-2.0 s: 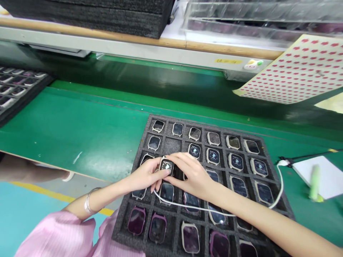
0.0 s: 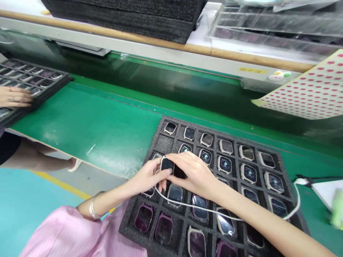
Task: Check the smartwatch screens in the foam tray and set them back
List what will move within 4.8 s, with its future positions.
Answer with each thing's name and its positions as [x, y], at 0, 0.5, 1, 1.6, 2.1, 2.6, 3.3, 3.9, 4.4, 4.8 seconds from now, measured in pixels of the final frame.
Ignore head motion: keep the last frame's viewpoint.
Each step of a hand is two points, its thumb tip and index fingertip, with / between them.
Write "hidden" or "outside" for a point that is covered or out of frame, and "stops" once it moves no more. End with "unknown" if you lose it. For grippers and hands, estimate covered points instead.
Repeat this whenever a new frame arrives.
gray foam tray of watches: [212, 193] [212, 193] [214, 187] [214, 178] stops
silver smartwatch: [167, 166] [166, 167] [171, 171] [172, 163] [169, 129] stops
silver smartwatch: [157, 156] [157, 156] [157, 156] [157, 156] [157, 156] [167, 143] [169, 164] stops
left hand: [175, 169]/[171, 170] [174, 169]/[170, 171] [177, 174]/[173, 176] [181, 176]/[177, 160] [181, 181]/[177, 171] [176, 172]/[172, 165] [175, 168]/[172, 169] [177, 171]/[174, 169] [176, 172]/[174, 172] [173, 169]/[172, 173]
right hand: [168, 173]/[164, 159] [174, 220]/[172, 214] [188, 255]/[174, 243] [171, 171]/[169, 158] [169, 133]/[170, 123] [169, 148]/[171, 141] [174, 170]/[168, 158] [170, 176]/[167, 160] [170, 177]/[168, 161] [168, 177]/[168, 160]

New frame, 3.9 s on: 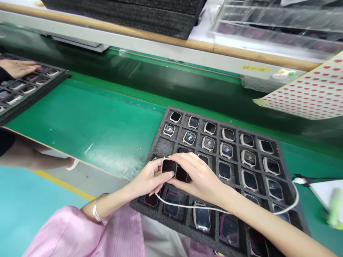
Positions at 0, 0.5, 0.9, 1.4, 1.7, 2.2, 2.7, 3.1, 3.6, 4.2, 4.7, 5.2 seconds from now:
silver smartwatch: [169, 167] [169, 168] [169, 166] [167, 161] [167, 168] [169, 170] [172, 172] [172, 171] [175, 178] [175, 177] [181, 174] [176, 172]
left hand: [177, 172]/[174, 169] [175, 173]/[174, 172] [173, 170]/[172, 174] [169, 164]/[171, 171] [170, 172]/[174, 179] [175, 178]/[175, 180] [178, 176]/[173, 177] [176, 173]/[173, 172] [177, 179]/[173, 177] [177, 180]/[173, 177] [182, 196]/[180, 167] [177, 175]/[176, 170]
right hand: [170, 176]/[167, 161] [170, 178]/[167, 162] [167, 178]/[167, 161] [170, 164]/[166, 156] [175, 168]/[166, 161] [176, 177]/[168, 165] [171, 182]/[167, 163] [173, 180]/[167, 159] [173, 186]/[170, 167] [173, 188]/[169, 167] [176, 179]/[173, 165] [175, 177]/[170, 163]

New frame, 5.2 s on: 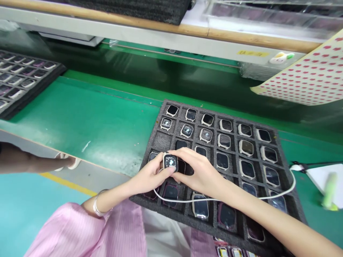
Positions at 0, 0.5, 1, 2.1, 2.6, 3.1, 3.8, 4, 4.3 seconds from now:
silver smartwatch: [170, 163] [170, 166] [170, 164] [170, 165] [172, 164] [167, 164] [174, 169] [180, 177] [290, 191]
left hand: [174, 167]/[174, 163] [175, 171]/[176, 165] [174, 167]/[176, 163] [176, 169]/[173, 164] [178, 170]/[171, 164] [175, 170]/[169, 165] [177, 171]/[172, 167] [181, 185]/[178, 169] [183, 185]/[176, 169]
right hand: [173, 169]/[167, 155] [171, 173]/[168, 158] [170, 175]/[168, 155] [173, 174]/[167, 157] [176, 171]/[171, 156] [174, 168]/[169, 154] [175, 177]/[169, 159] [173, 186]/[173, 167] [245, 192]/[253, 167]

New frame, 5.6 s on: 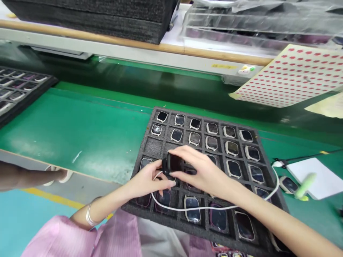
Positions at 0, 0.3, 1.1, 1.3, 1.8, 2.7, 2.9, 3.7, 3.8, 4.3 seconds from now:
black charging puck with white cable: [165, 166] hidden hidden hidden hidden [177, 169] [186, 169] hidden hidden hidden
black smartwatch: [175, 163] [168, 169] [169, 176] [167, 178] [167, 176] [172, 153] stops
silver smartwatch: [190, 156] [190, 156] [190, 156] [190, 156] [190, 156] [190, 157] [190, 156] [183, 176] stops
left hand: [176, 183]/[175, 167] [175, 175]/[173, 170] [174, 181]/[174, 179] [171, 185]/[173, 185] [172, 180]/[169, 180] [186, 181]/[182, 174] [194, 185]/[191, 172] [193, 185]/[188, 181] stops
right hand: [174, 168]/[168, 152] [169, 175]/[162, 160] [170, 186]/[163, 167] [173, 183]/[164, 169] [168, 190]/[162, 165] [191, 163]/[191, 154] [192, 163]/[192, 152] [185, 186]/[184, 169] stops

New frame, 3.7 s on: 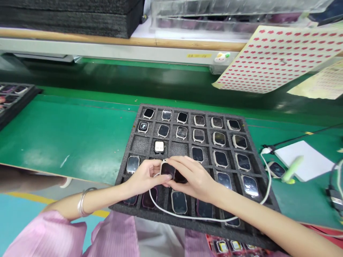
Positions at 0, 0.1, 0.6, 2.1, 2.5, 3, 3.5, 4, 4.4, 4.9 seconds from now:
black charging puck with white cable: hidden hidden hidden [192, 172] hidden hidden hidden [183, 167] [193, 171] [206, 172]
silver smartwatch: [168, 170] [168, 170] [168, 171] [180, 153] stops
silver smartwatch: [198, 154] [198, 154] [198, 154] [206, 156] [188, 166] [182, 168] [182, 171] [197, 158] [201, 156] [201, 156]
left hand: [174, 177]/[171, 174] [174, 176]/[170, 174] [175, 176]/[171, 176] [202, 190]/[197, 176] [196, 181]/[193, 167] [193, 173]/[188, 168] [193, 174]/[190, 168] [193, 180]/[187, 172] [205, 182]/[201, 178] [215, 194]/[213, 176]
right hand: [167, 179]/[166, 162] [168, 179]/[165, 162] [167, 181]/[165, 163] [204, 169]/[209, 156] [190, 176]/[188, 161] [184, 173]/[182, 160] [185, 176]/[182, 162] [197, 165]/[195, 152] [220, 167]/[217, 154] [216, 172]/[222, 158]

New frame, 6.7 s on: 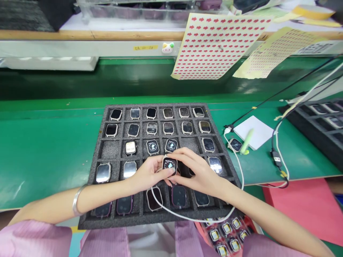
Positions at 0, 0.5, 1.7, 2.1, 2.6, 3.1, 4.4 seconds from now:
gray foam tray of watches: [162, 158] [162, 158] [162, 158] [162, 158] [162, 158] [162, 158] [157, 144]
silver smartwatch: [170, 166] [171, 168] [192, 146] stops
silver smartwatch: [208, 144] [208, 144] hidden [209, 144] [173, 164] [172, 166] [155, 161]
left hand: [178, 169]/[175, 167] [178, 171]/[177, 167] [183, 188]/[177, 170] [182, 184]/[177, 170] [182, 179]/[179, 164] [181, 174]/[178, 166] [163, 167]/[162, 170]
right hand: [171, 174]/[167, 157] [173, 175]/[169, 160] [195, 151]/[192, 138] [210, 150]/[209, 140] [173, 172]/[169, 158] [173, 176]/[167, 160] [165, 198]/[161, 195]

